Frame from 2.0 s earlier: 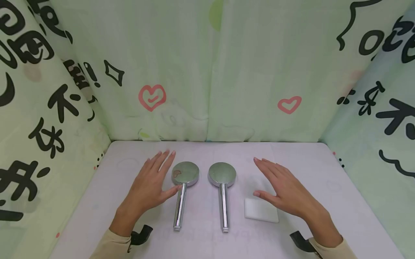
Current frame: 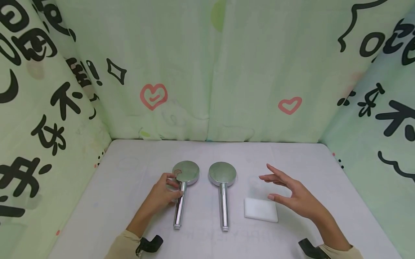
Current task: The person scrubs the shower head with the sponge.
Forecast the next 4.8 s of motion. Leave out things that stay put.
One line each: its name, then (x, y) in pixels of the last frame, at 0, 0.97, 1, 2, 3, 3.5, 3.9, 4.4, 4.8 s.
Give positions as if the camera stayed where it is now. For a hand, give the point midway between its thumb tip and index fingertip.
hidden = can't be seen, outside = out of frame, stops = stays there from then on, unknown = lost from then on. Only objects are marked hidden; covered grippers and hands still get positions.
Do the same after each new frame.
chrome shower head: (184, 182) (184, 182) (184, 182) (183, 177) (181, 166) (183, 164) (187, 164) (187, 165) (186, 161)
left hand: (186, 183) (190, 190) (190, 191) (189, 185) (189, 178) (190, 176) (191, 173) stops
right hand: (272, 180) (271, 182) (271, 182) (269, 191) (263, 206) (260, 207) (261, 206) (261, 203) (262, 202)

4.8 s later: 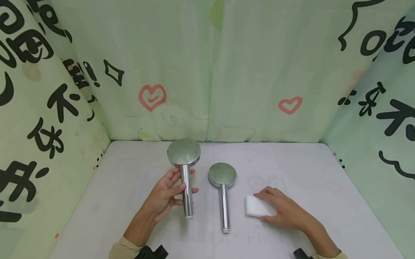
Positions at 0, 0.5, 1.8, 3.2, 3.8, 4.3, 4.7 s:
chrome shower head: (185, 163) (182, 158) (189, 156) (197, 157) (199, 157) (202, 158) (203, 159)
white sponge: (262, 206) (261, 201) (240, 173) (223, 153) (216, 151) (211, 153) (210, 153)
left hand: (192, 173) (191, 171) (197, 170) (206, 172) (208, 172) (209, 173) (211, 175)
right hand: (262, 204) (262, 199) (244, 174) (229, 154) (224, 153) (219, 156) (217, 156)

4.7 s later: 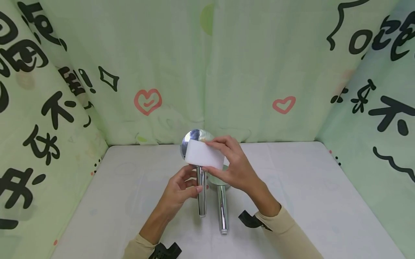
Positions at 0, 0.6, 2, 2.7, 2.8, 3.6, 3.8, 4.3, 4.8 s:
white sponge: (205, 154) (208, 147) (204, 165) (209, 148) (210, 144) (202, 155) (200, 162) (204, 150) (213, 141)
right hand: (211, 156) (214, 149) (209, 166) (214, 149) (216, 146) (208, 157) (205, 163) (210, 152) (218, 143)

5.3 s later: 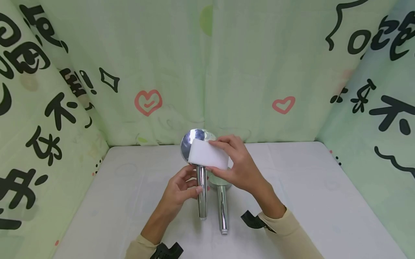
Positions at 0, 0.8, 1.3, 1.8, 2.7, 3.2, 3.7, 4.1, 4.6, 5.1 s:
chrome shower head: (200, 161) (205, 165) (205, 168) (200, 161) (206, 166) (207, 166) (200, 161) (199, 162) (207, 169) (204, 165)
white sponge: (209, 154) (201, 152) (210, 141) (211, 149) (208, 144) (204, 146) (206, 163) (212, 156) (218, 141) (217, 146)
left hand: (208, 176) (211, 181) (211, 183) (208, 177) (212, 182) (213, 183) (208, 176) (207, 178) (212, 185) (210, 181)
right hand: (215, 156) (208, 153) (216, 143) (217, 152) (214, 145) (210, 149) (212, 164) (218, 158) (225, 143) (223, 149)

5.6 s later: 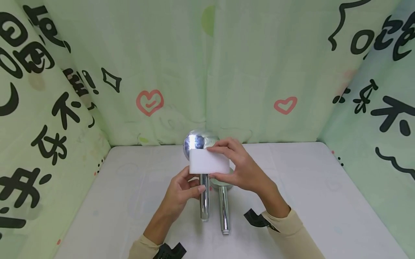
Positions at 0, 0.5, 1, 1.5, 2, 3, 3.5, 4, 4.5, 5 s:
chrome shower head: (202, 162) (209, 168) (211, 170) (203, 163) (202, 163) (205, 165) (200, 159) (205, 167) (210, 170) (203, 162)
white sponge: (209, 161) (212, 148) (211, 146) (210, 159) (216, 151) (212, 153) (209, 159) (216, 146) (213, 148) (207, 160)
left hand: (210, 175) (216, 185) (216, 186) (210, 177) (209, 178) (211, 181) (206, 175) (209, 184) (214, 187) (210, 178)
right hand: (215, 163) (218, 151) (217, 149) (216, 162) (222, 154) (218, 155) (217, 161) (222, 149) (218, 151) (214, 162)

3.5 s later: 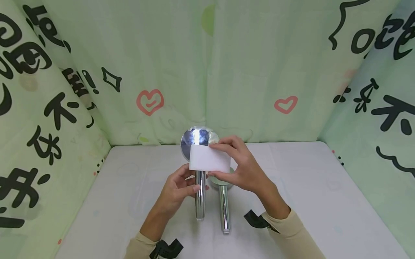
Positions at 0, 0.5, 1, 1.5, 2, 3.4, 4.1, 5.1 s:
chrome shower head: (200, 159) (205, 167) (210, 170) (203, 162) (205, 165) (202, 160) (206, 164) (197, 157)
white sponge: (209, 158) (216, 145) (213, 148) (208, 159) (216, 142) (204, 163) (208, 146) (216, 149)
left hand: (207, 175) (210, 183) (214, 187) (210, 177) (211, 181) (208, 176) (212, 179) (205, 172)
right hand: (217, 160) (222, 148) (219, 151) (215, 161) (222, 145) (211, 164) (214, 148) (223, 152)

